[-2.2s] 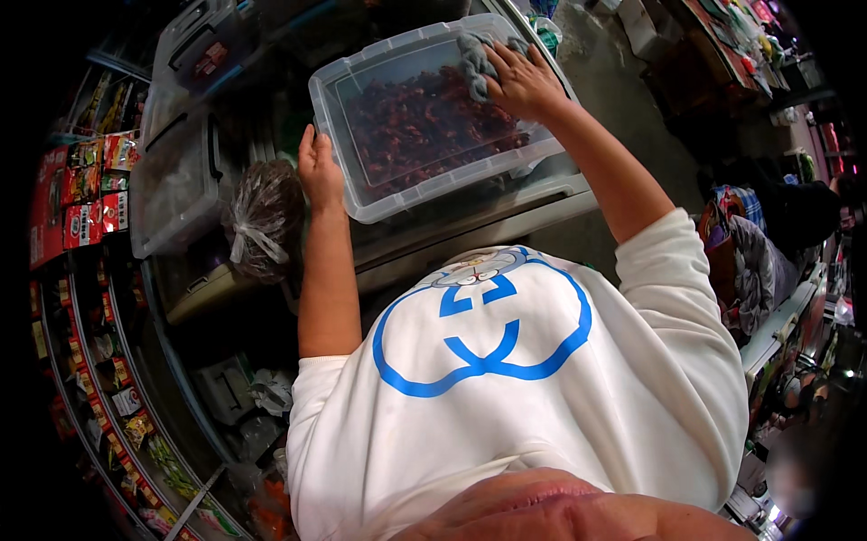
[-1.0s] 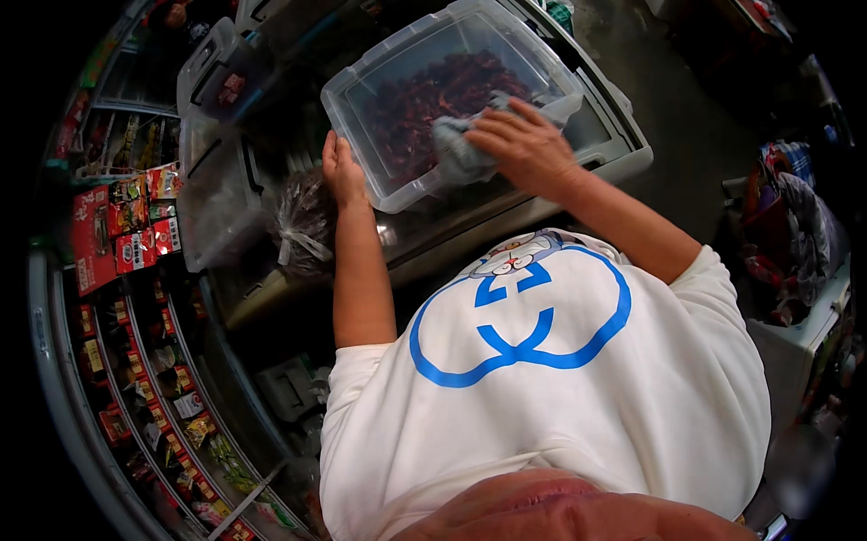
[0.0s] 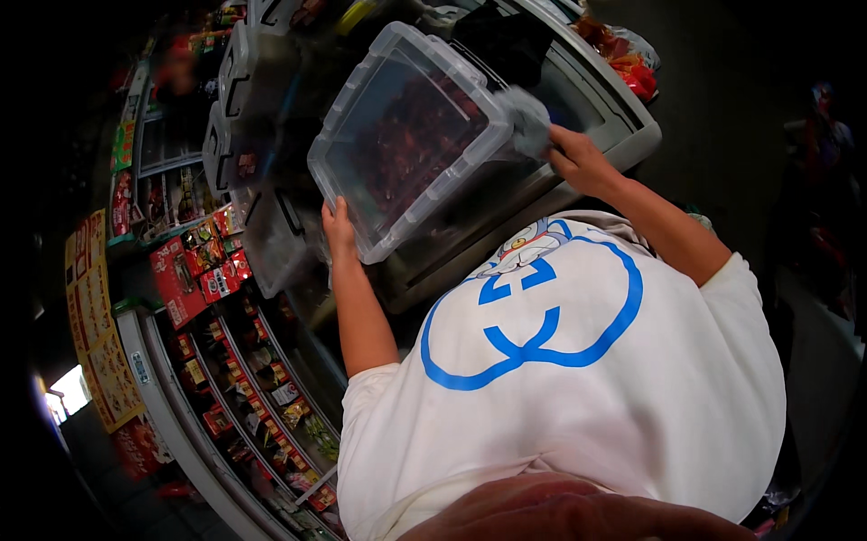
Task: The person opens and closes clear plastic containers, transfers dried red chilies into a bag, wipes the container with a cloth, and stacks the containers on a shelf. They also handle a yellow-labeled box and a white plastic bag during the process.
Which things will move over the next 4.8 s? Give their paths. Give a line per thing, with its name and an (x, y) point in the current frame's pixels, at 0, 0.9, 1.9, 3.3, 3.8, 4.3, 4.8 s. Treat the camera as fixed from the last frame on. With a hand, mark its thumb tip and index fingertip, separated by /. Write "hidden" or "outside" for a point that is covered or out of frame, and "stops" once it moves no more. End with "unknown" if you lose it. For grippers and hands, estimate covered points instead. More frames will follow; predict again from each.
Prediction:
grey cleaning cloth: (523, 122) (599, 115) (599, 115) (599, 115) (599, 115) (596, 122) (329, 208)
left hand: (339, 197)/(335, 192) (338, 209)/(334, 202) (336, 224)/(340, 213) (369, 201)/(378, 193) (389, 194)/(372, 193) (352, 223)/(370, 203) (394, 230)/(376, 203)
right hand: (546, 146)/(534, 126) (475, 82)/(476, 64) (519, 78)/(508, 44) (532, 65)/(522, 35) (527, 66)/(520, 40) (610, 110)/(610, 99) (399, 190)/(365, 174)

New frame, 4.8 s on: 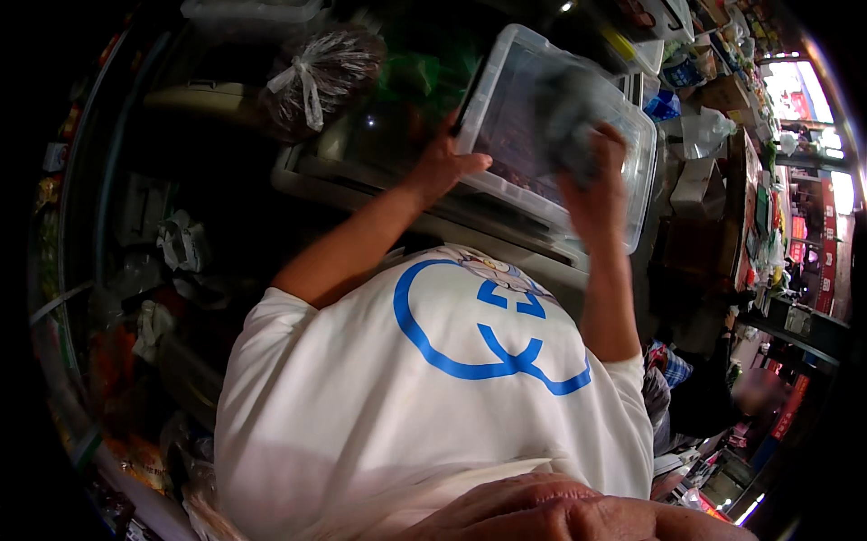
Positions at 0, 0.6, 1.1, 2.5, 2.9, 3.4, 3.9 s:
clear lidded container of dried red chilies: (555, 142) (561, 142) (560, 138) (558, 150) (559, 137) (554, 140) (528, 113)
grey cleaning cloth: (572, 119) (488, 41) (502, 144) (636, 197) (549, 175) hidden hidden
left hand: (488, 161)/(479, 115) (492, 165)/(471, 113) (487, 164)/(479, 117) (480, 99)/(456, 69) (482, 97)/(450, 68) (490, 135)/(457, 112) (440, 83)/(425, 76)
right hand: (568, 174)/(581, 138) (523, 62)/(501, 29) (562, 202)/(538, 171) (616, 206)/(622, 192) (545, 212)/(542, 197) (625, 212)/(614, 207) (607, 191)/(604, 183)

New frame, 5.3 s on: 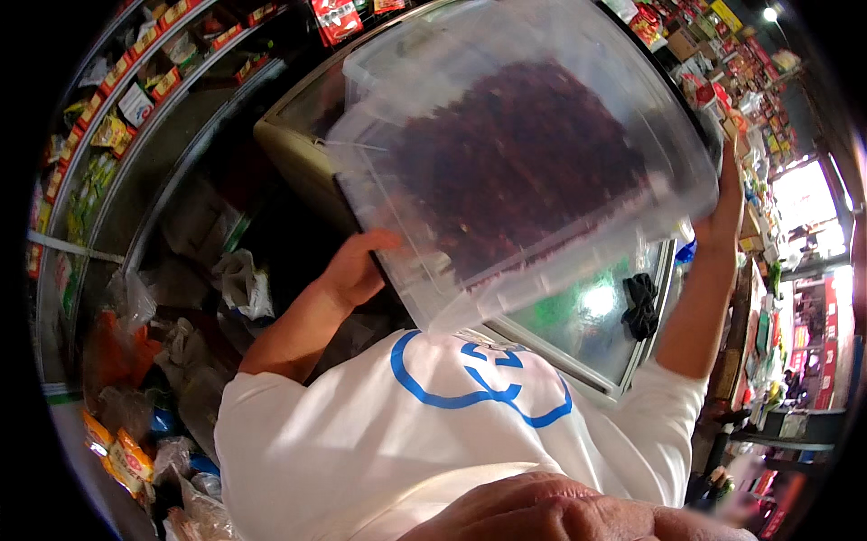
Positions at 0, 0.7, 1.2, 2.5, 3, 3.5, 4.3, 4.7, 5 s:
clear lidded container of dried red chilies: (522, 162) outside outside stops
clear container with yellow label: (203, 223) (203, 223) (203, 223) (203, 223) (203, 223) (203, 223) (199, 225) (204, 224) (215, 244)
clear plastic container lid: hidden hidden hidden (189, 214) (189, 214) (189, 214) (193, 218) (193, 219) (203, 241)
left hand: (402, 243)/(419, 216) outside outside/(481, 5) (395, 328)/(398, 323) (366, 327)/(369, 321) (238, 247)/(242, 249) (201, 237)/(207, 236) (199, 261)/(193, 263) (207, 287)/(212, 287)
right hand: (722, 151)/(703, 139) (499, 261)/(511, 252) (498, 271)/(510, 258) (506, 253)/(518, 248) (508, 248)/(522, 242) (527, 259)/(541, 256) (519, 255)/(542, 260) (519, 249)/(542, 251) (527, 244)/(548, 240)

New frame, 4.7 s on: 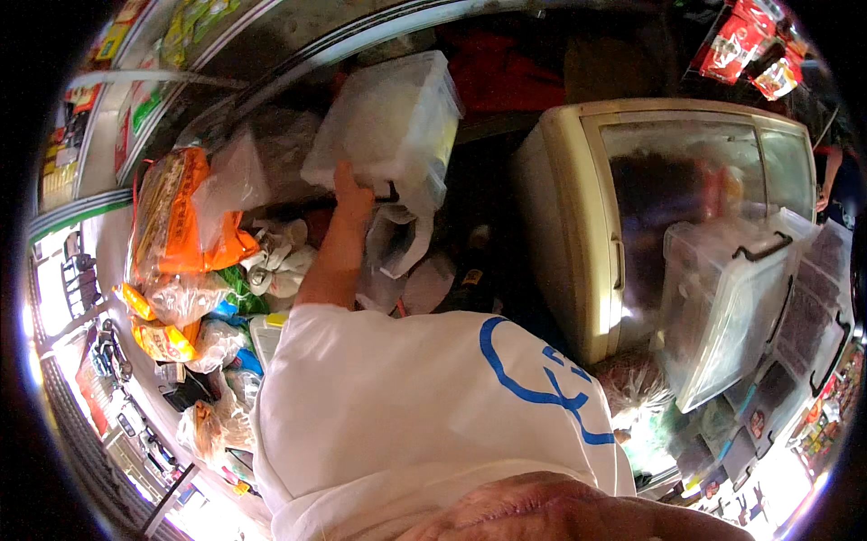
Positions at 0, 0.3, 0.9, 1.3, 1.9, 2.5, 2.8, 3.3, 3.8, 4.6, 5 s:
grey cleaning cloth: hidden hidden (611, 421) (594, 433) (599, 449) (564, 497) (554, 521) (561, 517) (581, 512) (572, 508) (572, 508)
clear container with yellow label: (390, 138) (403, 218) (480, 388) (616, 450) (594, 514) (586, 530) (598, 518) (615, 493) (617, 479) (616, 490) (618, 488)
clear plastic container lid: (378, 122) (387, 216) (464, 402) (609, 475) (586, 532) (588, 539) (600, 531) (616, 506) (620, 488) (617, 507) (617, 511)
whitish plastic bag of powder: (385, 133) (400, 185) (486, 315) (650, 387) (624, 471) (611, 509) (612, 499) (617, 477) (618, 464) stops
left hand: (356, 166)/(345, 157) (356, 244)/(361, 236) (394, 401)/(400, 364) (500, 423)/(525, 401) (517, 492)/(529, 486) (553, 537)/(568, 516) (599, 510)/(609, 495) (639, 480)/(640, 467) (640, 473)/(648, 456) (646, 458)/(641, 446) (648, 462)/(642, 451)
right hand: (626, 408)/(633, 418) (633, 402)/(644, 409) (611, 428)/(622, 421) (596, 437)/(605, 432) (599, 455)/(602, 445) (579, 517)/(580, 508) (560, 536)/(565, 531) (570, 535)/(575, 529) (591, 532)/(593, 523) (611, 525)/(614, 510) (614, 516)/(609, 509)

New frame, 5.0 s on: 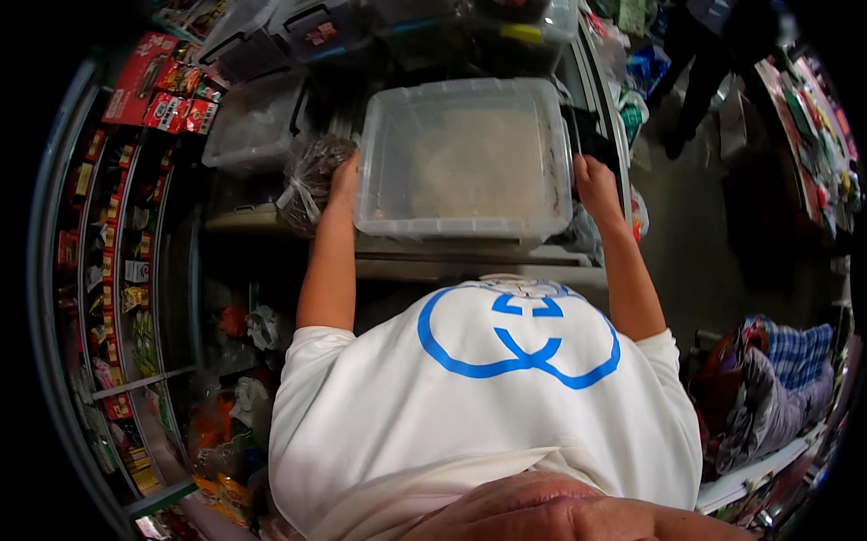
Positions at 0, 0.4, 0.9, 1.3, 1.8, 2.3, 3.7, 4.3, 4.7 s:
clear container with yellow label: (463, 165) (468, 167) (469, 170) (479, 173) (483, 173) (483, 173) (483, 173) (483, 173) (474, 173)
clear plastic container lid: (463, 157) (459, 160) (449, 162) (450, 163) (448, 158) (418, 151) (730, 325) (678, 176) (613, 123)
whitish plastic bag of powder: (477, 170) (484, 167) (487, 169) (494, 167) (496, 178) stops
left hand: (357, 147)/(373, 154) (371, 147)/(379, 155) (375, 140)/(390, 147) (382, 147)/(400, 147) (392, 146)/(402, 157) (331, 113)/(356, 104) (669, 201)/(673, 184) (445, 187)/(431, 164) (386, 196)/(368, 170)
right hand: (574, 156)/(573, 170) (589, 175)/(582, 173) (577, 183)/(580, 170) (598, 181)/(598, 170) (605, 173)/(615, 162) (604, 137)/(611, 138) (680, 328)/(674, 314) (677, 242)/(667, 242) (642, 178)/(639, 183)

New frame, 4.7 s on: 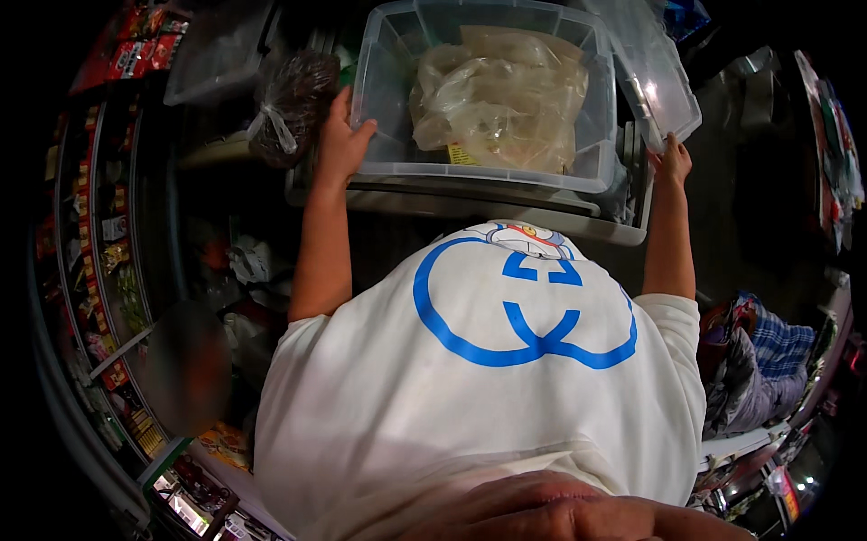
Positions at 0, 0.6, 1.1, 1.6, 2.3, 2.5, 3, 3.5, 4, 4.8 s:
clear container with yellow label: (482, 97) (432, 114) (433, 127) (440, 117) (450, 105) stops
clear plastic container lid: (650, 68) (613, 119) stops
whitish plastic bag of powder: (499, 101) (499, 101) (471, 77) (574, 13) outside outside outside (623, 10) (621, 20) (678, 29)
left hand: (371, 120)/(350, 90) (356, 92)/(340, 55) (345, 112)/(321, 86) (348, 100)/(321, 72) outside outside outside outside outside (470, 7)/(480, 5)
right hand: (670, 133)/(665, 136) (580, 80)/(594, 38) (540, 35)/(515, 10) unknown

